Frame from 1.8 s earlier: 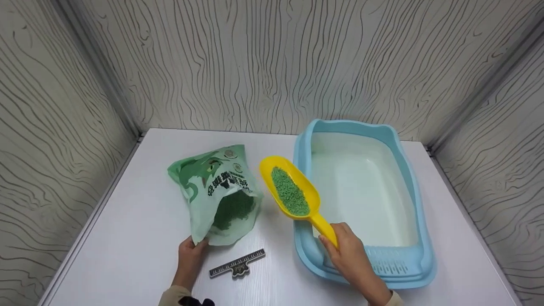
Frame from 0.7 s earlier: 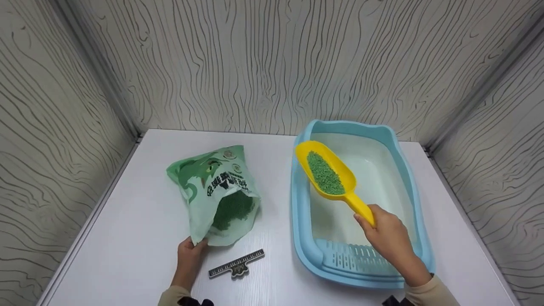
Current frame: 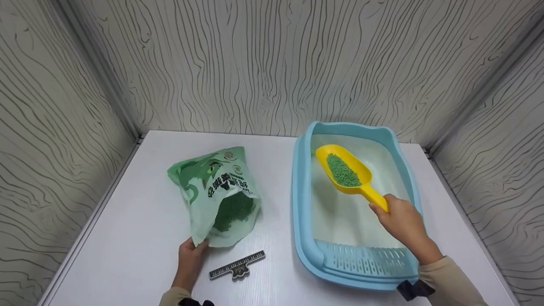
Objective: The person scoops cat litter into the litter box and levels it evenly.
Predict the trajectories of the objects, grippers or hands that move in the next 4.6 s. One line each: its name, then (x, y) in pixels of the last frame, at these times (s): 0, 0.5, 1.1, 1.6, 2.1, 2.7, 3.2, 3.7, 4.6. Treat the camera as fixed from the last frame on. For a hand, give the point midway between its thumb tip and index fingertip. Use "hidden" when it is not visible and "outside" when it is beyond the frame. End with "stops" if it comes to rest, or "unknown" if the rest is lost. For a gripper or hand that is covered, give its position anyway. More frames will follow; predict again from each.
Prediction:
yellow plastic scoop: (348, 174) (343, 170) (337, 169) (333, 165) (332, 161) (331, 153) (332, 148) (331, 147) (335, 153)
right hand: (382, 214) (374, 202) (365, 191) (360, 181) (359, 176) (360, 170) (362, 167) (361, 165) (364, 179)

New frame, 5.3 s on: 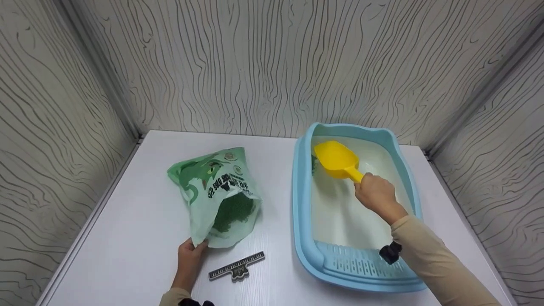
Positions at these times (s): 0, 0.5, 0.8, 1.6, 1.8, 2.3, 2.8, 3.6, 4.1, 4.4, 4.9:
yellow plastic scoop: (339, 162) (343, 175) (344, 178) (345, 184) (346, 184) (345, 186) (338, 187) (310, 203) (296, 213) (288, 222) (278, 233)
right hand: (367, 193) (371, 207) (373, 213) (376, 223) (378, 224) (379, 228) (374, 231) (349, 242) (338, 251) (330, 259) (320, 269)

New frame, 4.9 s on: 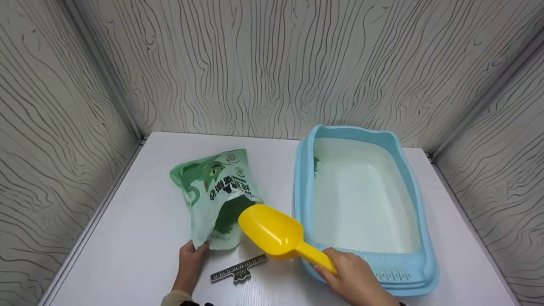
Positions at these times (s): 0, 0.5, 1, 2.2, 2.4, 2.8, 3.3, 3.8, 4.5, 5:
yellow plastic scoop: (280, 235) (271, 243) (267, 241) (262, 237) (257, 231) (250, 228) (248, 226) (247, 227) (250, 232) (249, 232)
right hand: (322, 273) (313, 279) (305, 277) (292, 268) (285, 265) (275, 261) (271, 263) (272, 266) (277, 276) (276, 275)

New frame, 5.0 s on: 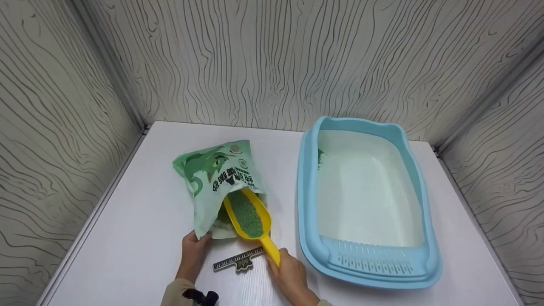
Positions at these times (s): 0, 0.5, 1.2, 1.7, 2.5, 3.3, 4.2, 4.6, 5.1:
yellow plastic scoop: (252, 223) (252, 222) (255, 225) (257, 231) (258, 236) (271, 226) (291, 209) (304, 201) (321, 192)
right hand: (278, 265) (279, 263) (284, 270) (288, 277) (297, 283) (311, 268) (328, 255) (338, 249) (355, 241)

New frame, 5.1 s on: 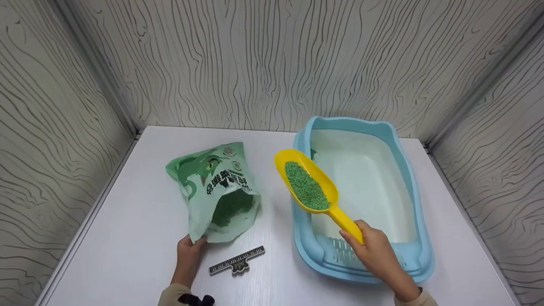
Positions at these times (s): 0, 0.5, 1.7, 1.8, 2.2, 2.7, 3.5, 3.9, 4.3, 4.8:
yellow plastic scoop: (314, 191) (328, 183) (349, 169) (349, 169) (349, 168) (349, 166) (344, 164) (341, 164) stops
right hand: (350, 238) (363, 230) (383, 213) (383, 212) (382, 208) (379, 203) (372, 196) (370, 193) (368, 188) (364, 181)

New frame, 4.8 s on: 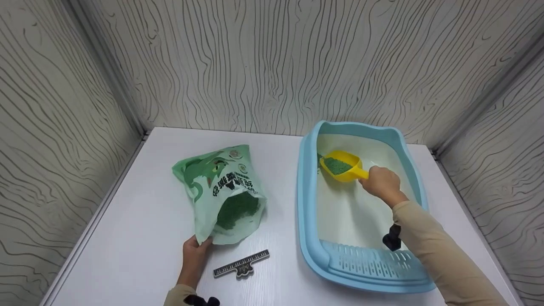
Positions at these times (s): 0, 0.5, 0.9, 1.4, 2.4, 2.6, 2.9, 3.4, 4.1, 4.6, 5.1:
yellow plastic scoop: (344, 167) (345, 165) (349, 160) (351, 157) (352, 153) (353, 153) (353, 153) (351, 157) (348, 162) (348, 167) (350, 174)
right hand: (371, 186) (372, 182) (375, 179) (377, 178) (382, 172) (382, 173) (384, 174) (383, 179) (381, 189) (380, 197) (382, 206)

